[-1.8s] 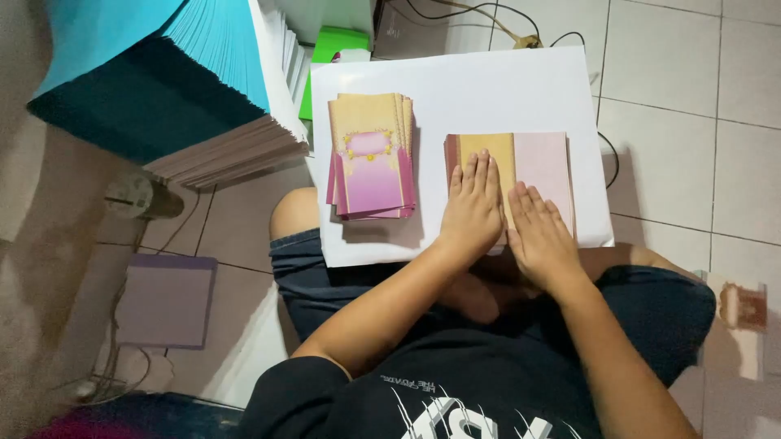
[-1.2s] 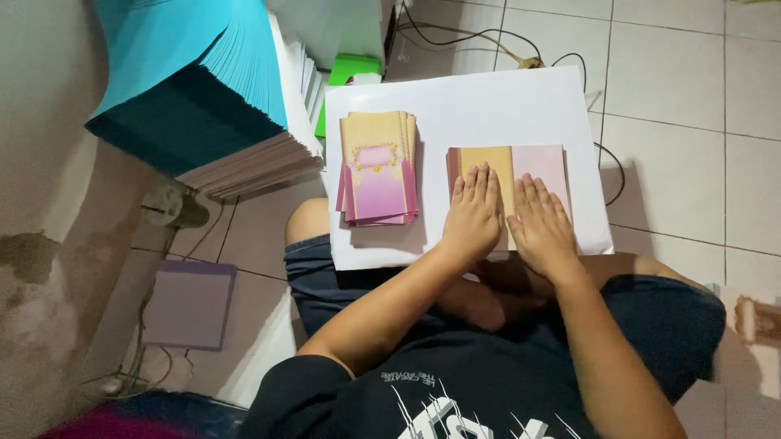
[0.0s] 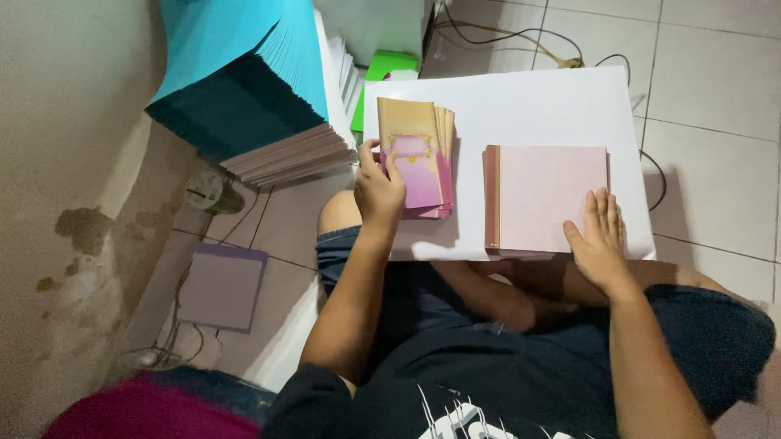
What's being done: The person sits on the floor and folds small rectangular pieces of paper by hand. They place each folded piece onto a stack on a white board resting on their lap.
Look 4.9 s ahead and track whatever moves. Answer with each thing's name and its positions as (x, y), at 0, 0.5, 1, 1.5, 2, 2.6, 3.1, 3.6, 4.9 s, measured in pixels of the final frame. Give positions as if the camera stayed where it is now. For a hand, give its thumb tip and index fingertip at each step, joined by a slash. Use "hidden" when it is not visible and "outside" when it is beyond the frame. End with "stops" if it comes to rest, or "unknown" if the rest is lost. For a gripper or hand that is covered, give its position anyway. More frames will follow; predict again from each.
pink and gold paper card: (410, 152) (426, 158) (426, 158) (426, 158) (426, 158) (426, 158) (426, 158) (426, 158) hidden
pink and gold paper card: (549, 198) (549, 198) (549, 198) (553, 193) (534, 195) (521, 193) (520, 194) (521, 196) (423, 158)
left hand: (388, 161)/(378, 144) (554, 219)/(566, 197) (554, 224)/(555, 188) (564, 202)/(556, 194) (529, 202)/(542, 155) (534, 216)/(538, 180) (534, 213)/(528, 174) (558, 222)/(562, 181) (505, 201)/(527, 177)
right hand: (566, 222)/(591, 193) (559, 228)/(588, 194) (594, 222)/(615, 202) (593, 221)/(571, 204) (551, 228)/(552, 195) (542, 185)/(539, 153) (547, 209)/(543, 178) (574, 213)/(591, 183) (575, 208)/(586, 181)

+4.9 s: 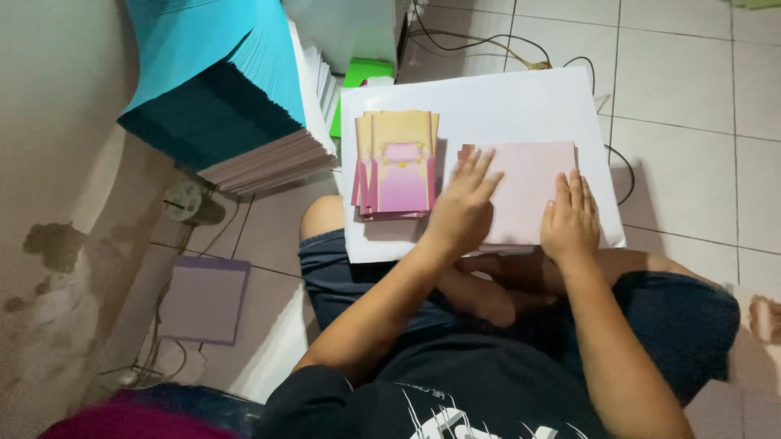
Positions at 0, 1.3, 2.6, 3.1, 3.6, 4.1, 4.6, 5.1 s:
pink and gold paper card: (522, 191) (500, 192) (490, 183) (497, 190) (486, 214) (426, 150) (399, 154) (400, 156)
left hand: (483, 199)/(503, 174) (497, 206)/(487, 155) (508, 208)/(506, 174) (536, 212)/(531, 177) (501, 257)/(530, 218) (396, 158)/(394, 155) (384, 173)/(362, 149) (391, 162)/(363, 146)
right hand: (551, 203)/(560, 178) (526, 225)/(520, 201) (510, 172)/(514, 141) (542, 201)/(553, 170) (543, 200)/(554, 169) (467, 181)/(466, 143) (441, 162)/(445, 138) (404, 157)/(429, 139)

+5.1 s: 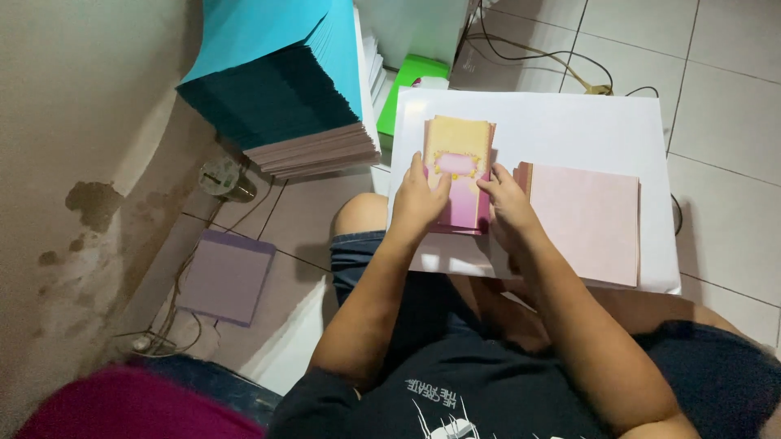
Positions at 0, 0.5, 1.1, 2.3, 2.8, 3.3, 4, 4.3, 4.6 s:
pink and gold paper card: (580, 224) (580, 224) (580, 224) (553, 217) (552, 217) (552, 223) (549, 213) (458, 173) (453, 172)
left hand: (446, 176)/(416, 154) (440, 166)/(405, 153) (571, 262)/(581, 228) (562, 233)/(558, 197) (563, 234)/(560, 199) (558, 241)/(568, 205) (497, 213)/(502, 211) (429, 183)/(426, 179) (429, 186)/(419, 177)
right hand: (467, 176)/(490, 159) (464, 168)/(483, 155) (614, 245)/(640, 236) (573, 206)/(568, 176) (566, 223)/(572, 191) (588, 258)/(600, 225) (601, 250)/(613, 219) (593, 253)/(615, 219) (585, 256)/(609, 218)

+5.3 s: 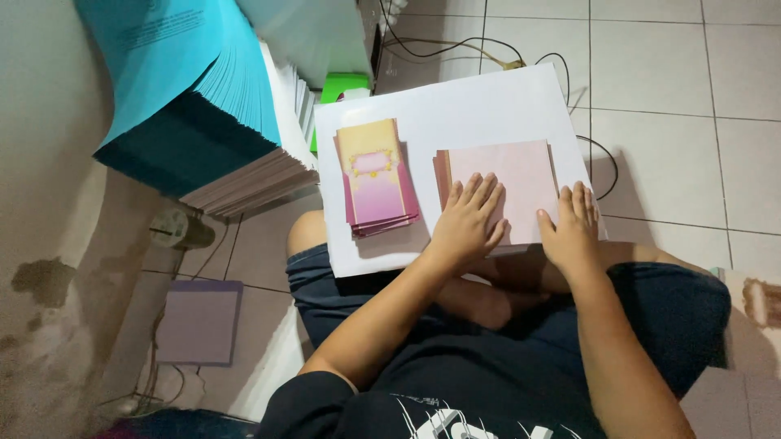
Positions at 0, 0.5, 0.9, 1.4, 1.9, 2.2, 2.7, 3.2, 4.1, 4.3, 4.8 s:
pink and gold paper card: (500, 193) (488, 189) (474, 194) (475, 196) (475, 196) (476, 196) (473, 215) (374, 167) stops
pink and gold paper card: hidden (492, 180) (492, 180) (492, 180) (492, 180) (492, 180) (492, 180) (492, 180) (492, 180) (489, 193) (458, 186)
left hand: (507, 224)/(503, 187) (491, 208)/(497, 187) (491, 217)/(491, 183) (487, 215)/(482, 178) (487, 213)/(483, 179) (492, 220)/(504, 181) (478, 241)/(474, 238) (355, 179)/(336, 162) (505, 226)/(506, 192) (501, 218)/(505, 196) (493, 214)/(488, 181)
right hand: (538, 213)/(563, 191) (504, 224)/(496, 199) (502, 231)/(498, 200) (497, 215)/(497, 180) (487, 178)/(489, 145) (506, 237)/(512, 202) (523, 225)/(540, 194) (524, 225)/(542, 196) (527, 217)/(564, 196) (548, 214)/(511, 192) (505, 227)/(496, 196)

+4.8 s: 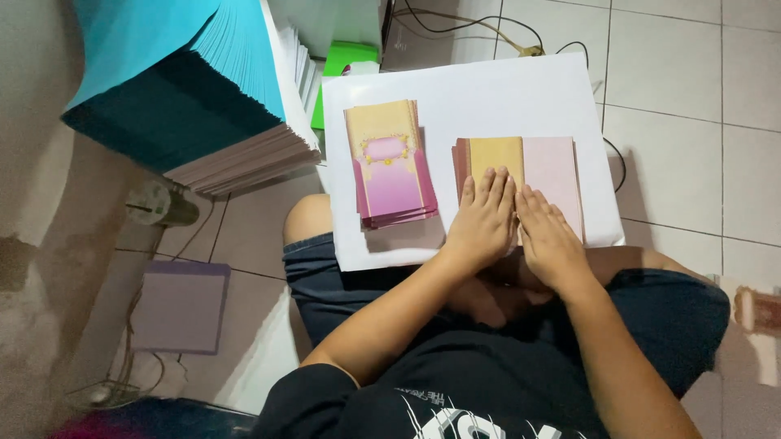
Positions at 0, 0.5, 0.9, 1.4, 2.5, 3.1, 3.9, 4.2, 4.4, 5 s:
pink and gold paper card: (494, 189) (494, 187) (495, 189) (500, 212) (398, 157) stops
pink and gold paper card: (550, 173) (550, 173) (550, 173) (550, 173) (550, 173) (550, 173) (527, 192) (501, 191) (495, 187) (494, 190)
left hand: (516, 217)/(513, 181) (510, 218)/(508, 178) (510, 216)/(509, 179) (536, 276)/(528, 233) (392, 185)/(359, 151) (379, 181)/(348, 145) (519, 234)/(529, 200) (506, 212)/(493, 160) (516, 218)/(514, 184) (512, 222)/(512, 184)
right hand: (524, 230)/(516, 196) (520, 233)/(519, 195) (511, 180)/(513, 143) (545, 232)/(546, 199) (429, 166)/(436, 132) (453, 171)/(471, 133) (587, 216)/(545, 200) (523, 231)/(519, 205) (525, 229)/(520, 200) (527, 241)/(518, 205)

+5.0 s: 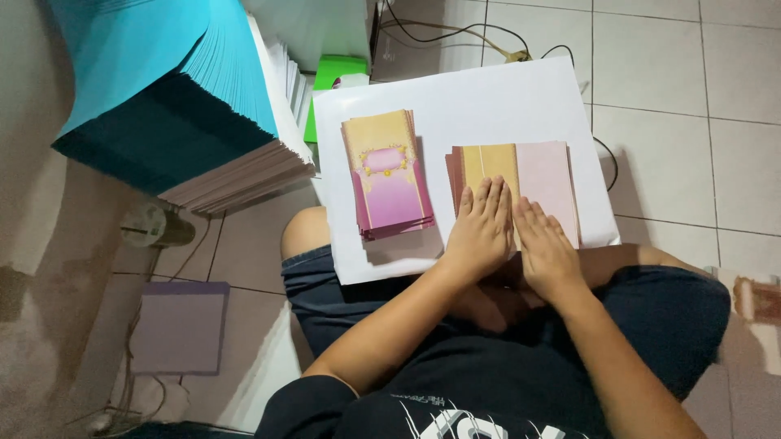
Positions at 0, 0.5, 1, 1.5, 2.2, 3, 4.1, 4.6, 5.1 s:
pink and gold paper card: (489, 195) (486, 194) (472, 228) (382, 162) stops
pink and gold paper card: (545, 178) (545, 178) (545, 178) (545, 178) (545, 178) (532, 200) (501, 191) (516, 188) (524, 189)
left hand: (509, 226)/(506, 188) (512, 229)/(517, 192) (495, 262)/(508, 236) (365, 170)/(344, 153) (531, 229)/(529, 193) (519, 229)/(521, 193) (503, 208)/(498, 174) (504, 210)/(498, 174) (539, 237)/(511, 184)
right hand: (526, 244)/(514, 208) (524, 200)/(514, 169) (543, 191)/(548, 157) (530, 197)/(543, 163) (529, 197)/(536, 175) (595, 211)/(530, 193) (508, 222)/(509, 185) (502, 193)/(507, 157) (565, 214)/(559, 192)

